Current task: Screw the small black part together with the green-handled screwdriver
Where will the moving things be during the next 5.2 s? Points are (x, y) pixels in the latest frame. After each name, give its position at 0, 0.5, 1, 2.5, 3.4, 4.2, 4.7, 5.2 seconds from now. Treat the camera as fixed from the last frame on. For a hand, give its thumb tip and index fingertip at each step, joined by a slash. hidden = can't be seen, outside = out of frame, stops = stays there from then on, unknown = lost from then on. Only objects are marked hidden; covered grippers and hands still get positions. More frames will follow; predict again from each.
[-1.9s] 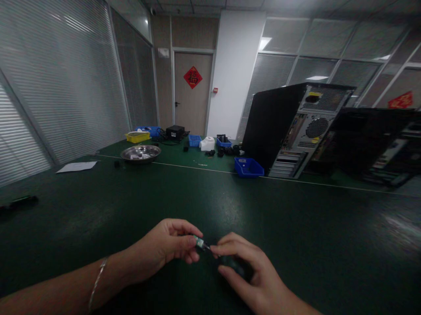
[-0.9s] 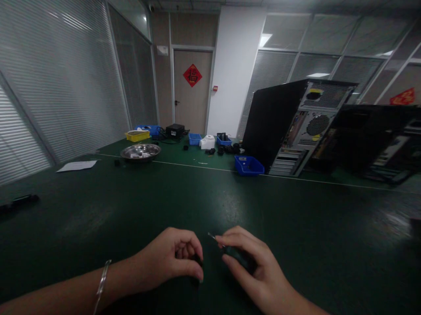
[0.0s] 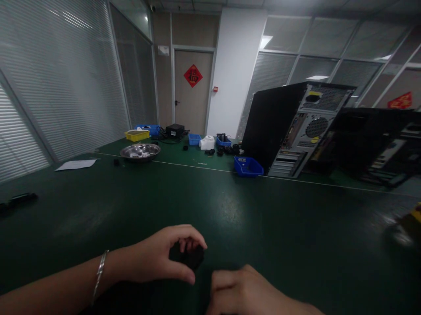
green-handled screwdriver: (230, 256) (230, 257) (226, 265) (222, 266) (232, 252) (227, 256) (226, 258) (227, 259)
small black plastic housing: (187, 255) (202, 259) (202, 264) (201, 267) (129, 174) (201, 237) (198, 239) (200, 242)
small green circuit board: hidden hidden (207, 271) (206, 274) hidden (200, 237) (200, 241) (200, 243)
left hand: (196, 293)/(207, 254) (203, 282)/(215, 249) (203, 289)/(207, 259) (204, 295)/(212, 262) (127, 178)/(131, 169) (199, 231)/(205, 233) (202, 246)/(207, 237) (202, 243)/(207, 238)
right hand: outside (219, 263)/(215, 266) (215, 273)/(209, 276) (209, 276)/(207, 275) (219, 258)/(217, 257) (220, 261)/(206, 241) (219, 262)/(204, 241) (219, 263)/(205, 244)

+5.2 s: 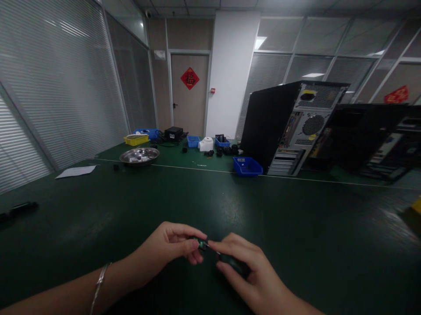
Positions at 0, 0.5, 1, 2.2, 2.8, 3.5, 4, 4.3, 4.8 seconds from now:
green-handled screwdriver: (228, 260) (228, 262) (230, 255) (225, 263) (225, 262) (230, 253) (230, 256) (228, 282) (232, 271)
small black plastic housing: (201, 243) (202, 242) (200, 238) (196, 242) (199, 244) (190, 266) (195, 280) (195, 271) (204, 267)
small green circuit board: (201, 244) (202, 243) (199, 237) (195, 243) (198, 245) (200, 273) (212, 280) (212, 275) (212, 268)
left hand: (203, 245)/(208, 239) (203, 245)/(209, 238) (199, 236)/(198, 232) (201, 252)/(210, 241) (200, 239)/(208, 241) (205, 263)/(202, 269) outside/(204, 272) (200, 310)/(203, 268) (210, 306)/(209, 259)
right hand: (221, 264)/(206, 246) (220, 265)/(205, 246) (223, 260)/(210, 241) (221, 268)/(203, 252) (222, 267)/(204, 250) (225, 258)/(210, 238) (223, 264)/(210, 242) (218, 297)/(206, 283) (213, 282)/(212, 266)

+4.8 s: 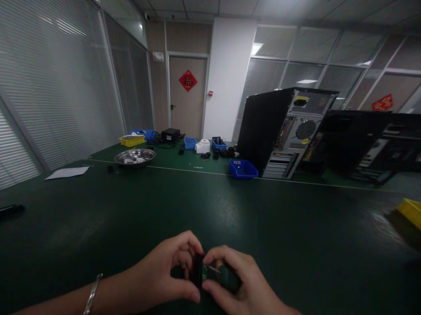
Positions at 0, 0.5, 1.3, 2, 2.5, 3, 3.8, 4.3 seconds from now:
green-handled screwdriver: (225, 275) (223, 279) (219, 286) (227, 266) (221, 262) (221, 263) (222, 264) (222, 267)
small black plastic housing: (197, 271) (198, 268) (197, 260) (138, 182) (191, 243) (192, 245) (193, 250) (194, 253)
small green circuit board: (205, 272) (203, 270) hidden hidden hidden (192, 246) stops
left hand: (202, 311)/(203, 263) (206, 304)/(201, 262) (205, 274)/(202, 259) (137, 185)/(142, 179) (192, 241)/(201, 235) (195, 254)/(204, 242) (195, 252)/(203, 246) (195, 254)/(203, 251)
right hand: (206, 286)/(205, 270) (206, 285)/(202, 273) (211, 285)/(199, 262) (217, 268)/(206, 262) (216, 270)/(205, 244) (215, 267)/(201, 250) (215, 269)/(201, 252) (214, 272)/(199, 256)

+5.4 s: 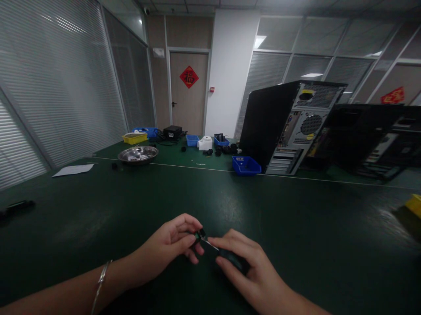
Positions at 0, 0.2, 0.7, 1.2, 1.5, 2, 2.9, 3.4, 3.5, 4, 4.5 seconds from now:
green-handled screwdriver: (226, 255) (226, 253) (226, 255) (225, 256) (225, 256) (226, 255) (227, 266) (223, 281) (223, 278) (233, 243) (229, 252)
small black plastic housing: (201, 235) (200, 239) (200, 238) (199, 239) (199, 239) (198, 239) (193, 271) (196, 246) (196, 245) (204, 251) (210, 263)
small green circuit board: (198, 236) (199, 241) (198, 240) (197, 239) (197, 240) (197, 238) (213, 293) (217, 275) (217, 271) (221, 255) (217, 258)
left hand: (200, 237)/(203, 230) (201, 238)/(205, 237) (201, 233)/(205, 232) (202, 233)/(204, 234) (201, 232)/(204, 234) (201, 230)/(204, 233) outside/(201, 266) (198, 265)/(207, 236) (198, 262)/(208, 234) (201, 263)/(206, 247) (206, 264)/(210, 264)
right hand: (219, 261)/(206, 244) (220, 256)/(206, 240) (219, 259)/(205, 242) (218, 258)/(204, 243) (219, 259)/(205, 242) (219, 256)/(205, 239) (217, 286)/(209, 267) (217, 304)/(213, 286) (218, 294)/(212, 286) (221, 247)/(219, 251) (216, 260)/(214, 259)

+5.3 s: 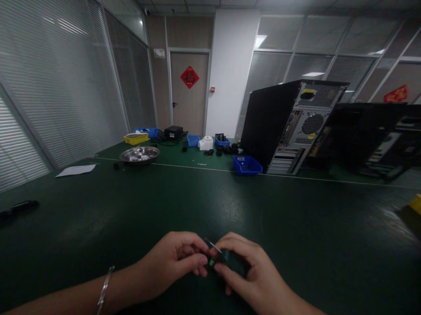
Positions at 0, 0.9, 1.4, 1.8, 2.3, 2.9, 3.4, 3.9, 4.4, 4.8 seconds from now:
green-handled screwdriver: (225, 255) (227, 251) (233, 244) (233, 244) (232, 244) (227, 246) (227, 246) (226, 245) (226, 248) (222, 249)
small black plastic housing: (209, 258) (210, 261) (154, 182) (144, 180) (181, 204) (191, 227) (191, 232) (193, 238) (197, 235) (196, 232)
small green circuit board: (211, 262) (210, 267) (195, 238) (186, 220) (178, 204) (189, 225) (190, 234) (191, 245) (196, 236) (196, 233)
left hand: (210, 263)/(216, 259) (210, 269)/(211, 257) (150, 185)/(156, 178) (140, 183)/(147, 177) (182, 207)/(186, 199) (194, 232)/(196, 223) (197, 240)/(206, 229) (198, 235)/(197, 228) (196, 244)/(200, 228) (197, 242)/(199, 232)
right hand: (214, 268)/(208, 262) (208, 262)/(209, 255) (217, 249)/(216, 243) (217, 247)/(216, 244) (220, 251)/(216, 245) (217, 253)/(212, 246) unknown

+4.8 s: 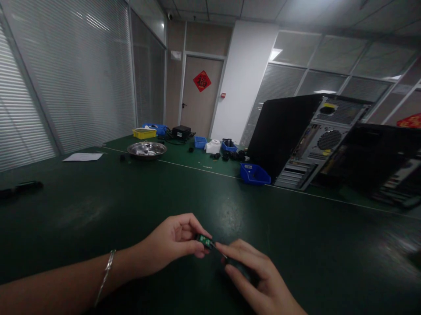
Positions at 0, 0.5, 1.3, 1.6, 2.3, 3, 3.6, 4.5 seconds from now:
green-handled screwdriver: (233, 263) (233, 266) (233, 270) (233, 273) (234, 270) (233, 274) (235, 268) (234, 265)
small black plastic housing: (205, 241) (204, 243) (208, 252) (208, 254) (208, 247) (207, 250) (205, 239) (196, 232)
small green circuit board: (205, 242) (205, 244) (207, 252) (206, 254) (207, 249) (207, 250) (204, 237) hidden
left hand: (206, 252)/(207, 240) (210, 252)/(210, 241) (211, 249)/(210, 247) (213, 251)/(209, 247) (212, 244)/(209, 244) (210, 245)/(209, 244) (209, 232)/(202, 233) (203, 222)/(207, 235)
right hand: (228, 267)/(213, 246) (227, 267)/(211, 246) (227, 275)/(214, 253) (227, 276)/(212, 255) (227, 277)/(213, 252) (225, 277)/(211, 253) (228, 273)/(215, 252) (228, 270)/(216, 254)

